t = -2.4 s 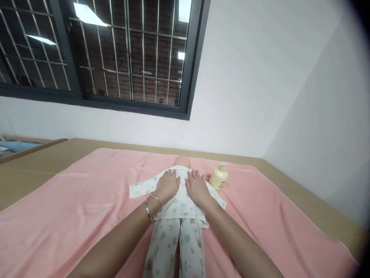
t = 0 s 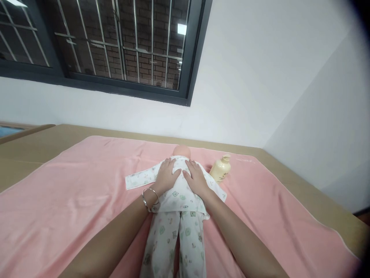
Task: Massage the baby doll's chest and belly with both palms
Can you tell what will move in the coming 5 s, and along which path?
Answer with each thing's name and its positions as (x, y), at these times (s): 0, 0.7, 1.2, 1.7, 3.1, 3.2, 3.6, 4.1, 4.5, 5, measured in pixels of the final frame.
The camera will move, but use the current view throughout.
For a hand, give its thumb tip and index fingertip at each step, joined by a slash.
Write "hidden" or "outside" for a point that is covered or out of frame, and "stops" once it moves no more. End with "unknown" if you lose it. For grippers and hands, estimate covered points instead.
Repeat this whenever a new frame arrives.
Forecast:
left hand: (179, 169)/(175, 159) (178, 169)/(175, 160) (178, 170)/(175, 160) (177, 170)/(175, 160) (176, 168)/(174, 160) (176, 169)/(174, 160) (178, 168)/(177, 160) (180, 169)/(176, 160) (179, 174)/(183, 170) (180, 171)/(176, 160)
right hand: (184, 170)/(185, 161) (184, 171)/(185, 161) (183, 171)/(185, 162) (184, 172)/(185, 161) (183, 171)/(184, 162) (183, 171)/(184, 162) (185, 171)/(185, 161) (187, 168)/(189, 161) (182, 182)/(181, 168) (184, 170)/(186, 161)

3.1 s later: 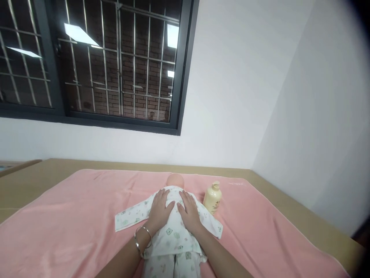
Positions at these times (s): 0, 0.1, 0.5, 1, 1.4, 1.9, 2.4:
left hand: (172, 202)/(170, 192) (172, 202)/(170, 191) (174, 201)/(172, 192) (176, 203)/(171, 192) (175, 209)/(178, 203) (176, 205)/(171, 192) (178, 203)/(170, 191)
right hand: (179, 204)/(179, 193) (179, 204)/(180, 193) (181, 204)/(181, 193) (183, 200)/(184, 192) (178, 217)/(176, 201) (180, 203)/(181, 192) unknown

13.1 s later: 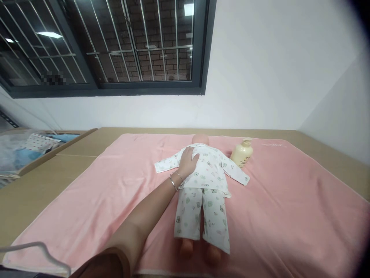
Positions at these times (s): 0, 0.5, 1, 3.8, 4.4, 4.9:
left hand: (198, 154)/(195, 148) (198, 154)/(195, 147) (216, 132)/(222, 135) (192, 147)/(213, 136) (205, 147)/(208, 142) (193, 145)/(198, 144)

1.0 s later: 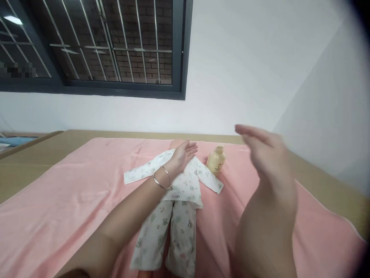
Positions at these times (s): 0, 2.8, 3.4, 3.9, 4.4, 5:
left hand: (189, 140)/(196, 143) (130, 164)/(167, 148) (176, 157)/(181, 151) (167, 154)/(173, 152) (164, 154)/(171, 152) (167, 156)/(170, 153)

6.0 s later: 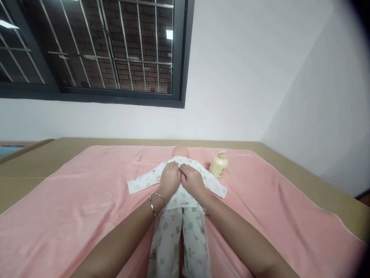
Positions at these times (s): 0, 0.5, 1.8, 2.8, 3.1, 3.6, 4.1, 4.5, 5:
right hand: (183, 171)/(178, 166) (183, 169)/(184, 162) (185, 165)/(188, 160) (185, 165)/(187, 160) (185, 165)/(187, 160) (185, 176)/(182, 166) (183, 169)/(183, 162) (185, 165)/(187, 160) (182, 176)/(178, 169)

